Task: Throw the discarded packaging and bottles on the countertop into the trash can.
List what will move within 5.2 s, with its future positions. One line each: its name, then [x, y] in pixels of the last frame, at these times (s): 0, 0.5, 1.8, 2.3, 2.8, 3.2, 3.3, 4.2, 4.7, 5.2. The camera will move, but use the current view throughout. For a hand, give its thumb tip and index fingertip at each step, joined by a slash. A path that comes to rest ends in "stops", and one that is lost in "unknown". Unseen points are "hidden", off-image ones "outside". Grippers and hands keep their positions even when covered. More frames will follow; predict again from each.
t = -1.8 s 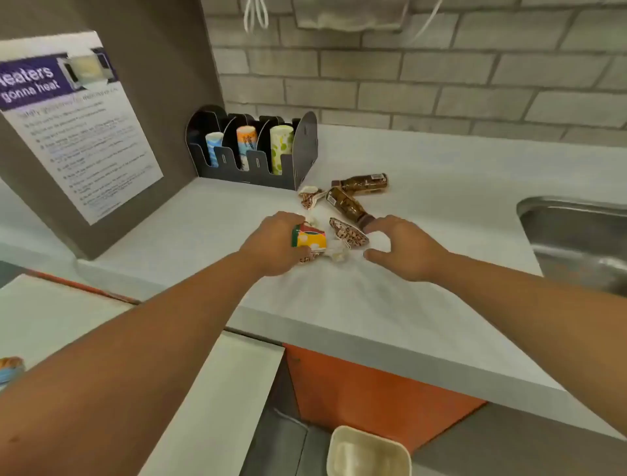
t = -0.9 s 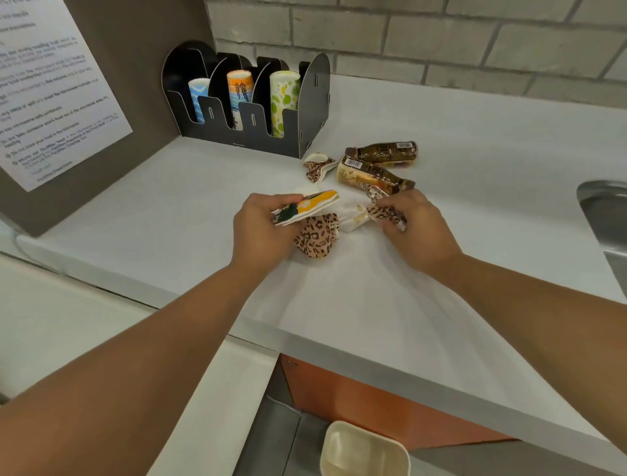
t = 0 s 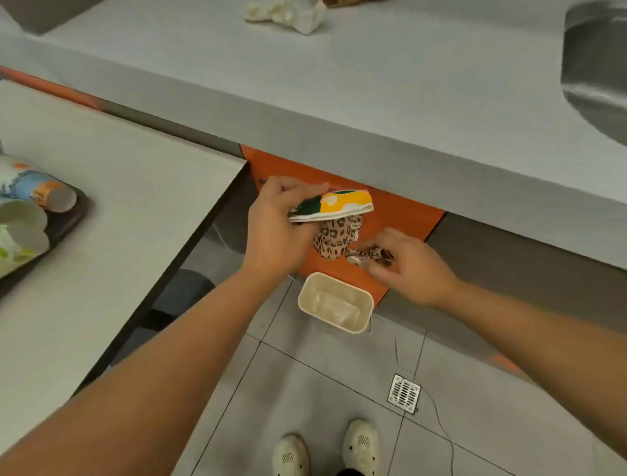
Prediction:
flattened yellow-green and leopard-print packaging: [333, 216] [335, 279] [323, 302] stops
crumpled leopard-print wrapper: [370, 256] [345, 305] [345, 312] stops
crumpled yellow-stained tissue: [267, 12] [267, 12] [267, 12] [267, 12] [280, 14] outside outside [323, 260] [333, 289] [326, 308]
crumpled white tissue: [303, 15] [303, 15] [303, 15] [303, 15] [298, 4] outside outside [336, 300] [342, 310] [340, 316]
left hand: [323, 215]/[325, 185] [324, 285]/[328, 272] [321, 182]/[326, 166] outside [259, 26]/outside outside outside [317, 270]/[314, 261] [325, 298]/[325, 288] [316, 270]/[317, 258]
right hand: [362, 259]/[357, 250] [339, 308]/[342, 302] [332, 219]/[328, 206] [307, 4]/outside [292, 22]/outside [288, 11]/outside [280, 12]/outside [332, 305]/[335, 300] [339, 314]/[344, 304] [340, 285]/[342, 276]

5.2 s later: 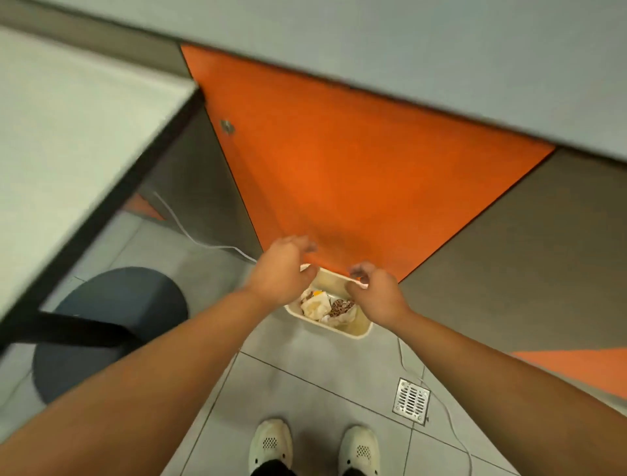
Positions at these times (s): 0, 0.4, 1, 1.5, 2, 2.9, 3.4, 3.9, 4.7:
crushed leopard-print paper cup: outside outside outside outside outside [318, 244] [323, 284] [312, 297] [312, 297]
coffee bottle with gold label: outside outside outside outside outside [356, 292] [340, 313] [320, 314] [320, 314]
left hand: [316, 264]/[315, 246] outside outside outside outside [312, 238]/[309, 234] [321, 290]/[321, 285] [310, 270]/[313, 257] outside
right hand: [346, 283]/[347, 270] outside outside outside outside [341, 305]/[354, 268] [341, 314]/[343, 303] [330, 286]/[339, 268] outside

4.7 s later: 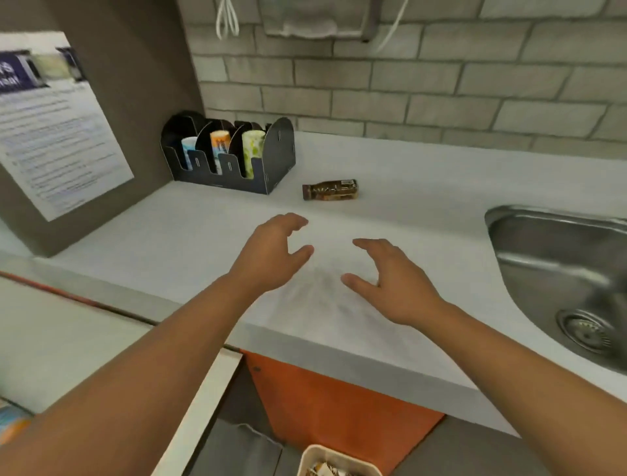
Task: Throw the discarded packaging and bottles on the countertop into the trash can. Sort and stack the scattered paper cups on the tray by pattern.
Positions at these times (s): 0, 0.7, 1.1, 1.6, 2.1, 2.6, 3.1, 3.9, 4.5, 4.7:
dark brown coffee bottle: [331, 190] [332, 192] [328, 245] [376, 417] outside outside outside outside hidden hidden
left hand: [313, 245]/[308, 217] [319, 208]/[318, 191] [329, 254]/[323, 231] [373, 429]/[351, 369] outside outside/[304, 471] outside/[299, 450] outside outside outside
right hand: [341, 273]/[352, 236] [337, 226]/[349, 199] [334, 262]/[336, 213] [362, 438]/[364, 381] outside outside/[343, 475] outside/[329, 448] outside/[111, 463] outside outside

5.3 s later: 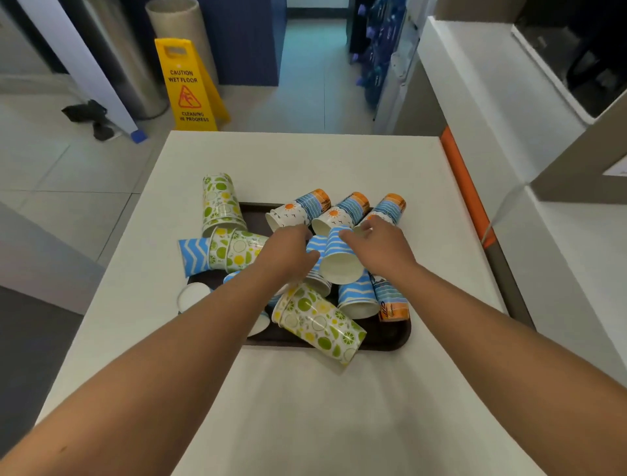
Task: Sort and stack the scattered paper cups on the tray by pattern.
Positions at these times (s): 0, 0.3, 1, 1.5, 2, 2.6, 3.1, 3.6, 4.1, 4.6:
blue zigzag paper cup: [341, 257] [345, 256] [372, 251] [344, 226] [309, 219] [219, 231] [177, 242] [178, 288] [183, 303] [183, 303]
short stack of blue zigzag cups: [315, 267] [317, 266] [326, 260] [286, 231] [238, 220] [149, 258] [186, 305] [191, 322] hidden hidden
left hand: [315, 248]/[307, 239] [326, 247]/[305, 241] [346, 259]/[314, 235] [307, 217]/[282, 231] [242, 192]/[236, 220] [151, 248]/[132, 243] [191, 323]/[180, 281] [158, 314]/[167, 284] [165, 251]/[164, 231] [201, 263]/[190, 236]
right hand: [342, 228]/[361, 227] [337, 236]/[358, 245] [367, 229]/[376, 241] [347, 202]/[359, 221] [312, 193]/[317, 210] [222, 213]/[225, 224] [168, 246]/[207, 201] [168, 304]/[182, 250] [201, 258]/[213, 249] [215, 300]/[250, 274]

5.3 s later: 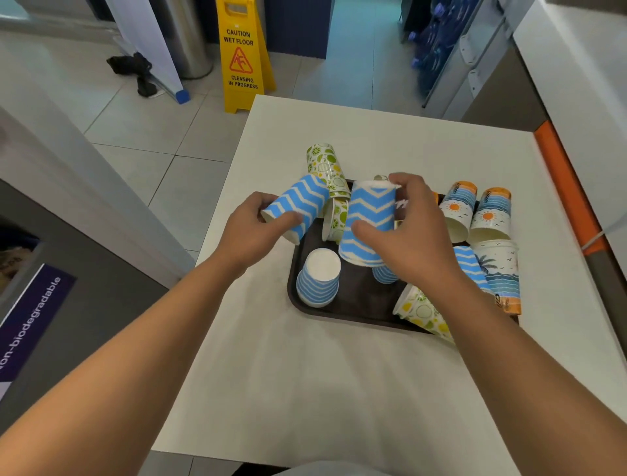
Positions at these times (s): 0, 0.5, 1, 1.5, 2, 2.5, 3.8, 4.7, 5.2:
blue zigzag paper cup: [297, 207] [287, 198] [336, 254] [341, 263] [341, 263] [341, 263] hidden hidden hidden
blue zigzag paper cup: [369, 223] [323, 271] hidden hidden hidden hidden hidden hidden hidden
blue zigzag paper cup: [470, 269] [470, 269] [470, 269] [456, 261] [474, 250] [378, 183] [344, 266] hidden hidden
blue zigzag paper cup: [386, 272] [386, 272] [386, 272] [386, 272] [386, 272] [386, 272] [404, 198] [354, 238] [331, 258]
left hand: [298, 213]/[283, 204] [294, 225]/[276, 190] [344, 279]/[331, 233] [348, 288]/[339, 244] [349, 289]/[338, 243] [340, 184]/[335, 179] [356, 210]/[345, 205] [362, 258]/[354, 192] [341, 275]/[330, 226]
right hand: [355, 220]/[387, 177] [313, 286]/[336, 242] [369, 287]/[384, 251] [439, 264]/[470, 252] [474, 226]/[488, 236] [374, 186]/[402, 180] [390, 209]/[430, 168] [338, 294]/[356, 270] [332, 294]/[344, 271]

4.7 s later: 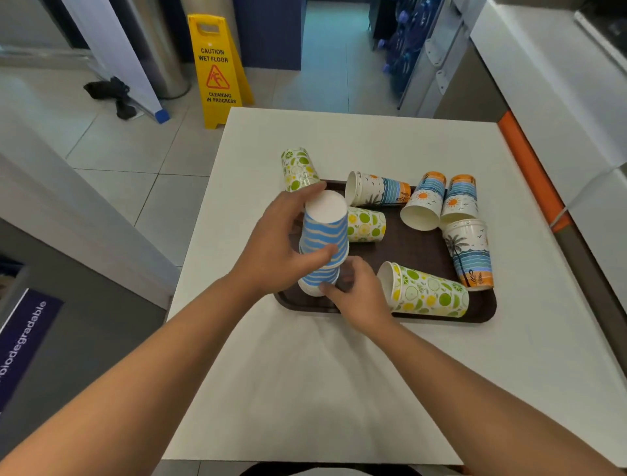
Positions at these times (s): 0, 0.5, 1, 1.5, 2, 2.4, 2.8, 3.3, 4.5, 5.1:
blue zigzag paper cup: [324, 228] [308, 251] [309, 252] [327, 245] [327, 245] [327, 245] [327, 245] [327, 245] hidden hidden
beach-print paper cup: [377, 189] [377, 189] [377, 189] [377, 189] [390, 190] [383, 196] [377, 168] [424, 161] [415, 194] [415, 194]
beach-print paper cup: [424, 201] [424, 201] [424, 201] [424, 201] [429, 193] [427, 196] [421, 193] [406, 224] hidden hidden
beach-print paper cup: [459, 198] [459, 198] [459, 198] [459, 198] [459, 198] [459, 198] [459, 198] [459, 198] [459, 214] [473, 161]
beach-print paper cup: [470, 254] [470, 254] [470, 254] [470, 254] [470, 254] [470, 254] [470, 254] [470, 254] [478, 253] [496, 240]
left hand: [334, 247]/[321, 185] [319, 267]/[305, 221] [317, 272]/[307, 227] [379, 179]/[371, 159] [381, 203]/[379, 173] [393, 202]/[373, 185] [389, 147]/[372, 165] [439, 179]/[409, 154] [505, 193]/[476, 183] [516, 158]/[475, 149]
right hand: [320, 286]/[336, 262] [314, 288]/[324, 265] [324, 279]/[340, 247] [432, 189]/[439, 184] [419, 187]/[444, 176] [419, 198]/[446, 187] [411, 214]/[442, 183] [425, 228]/[438, 204] [463, 266]/[492, 249] [482, 254]/[502, 239]

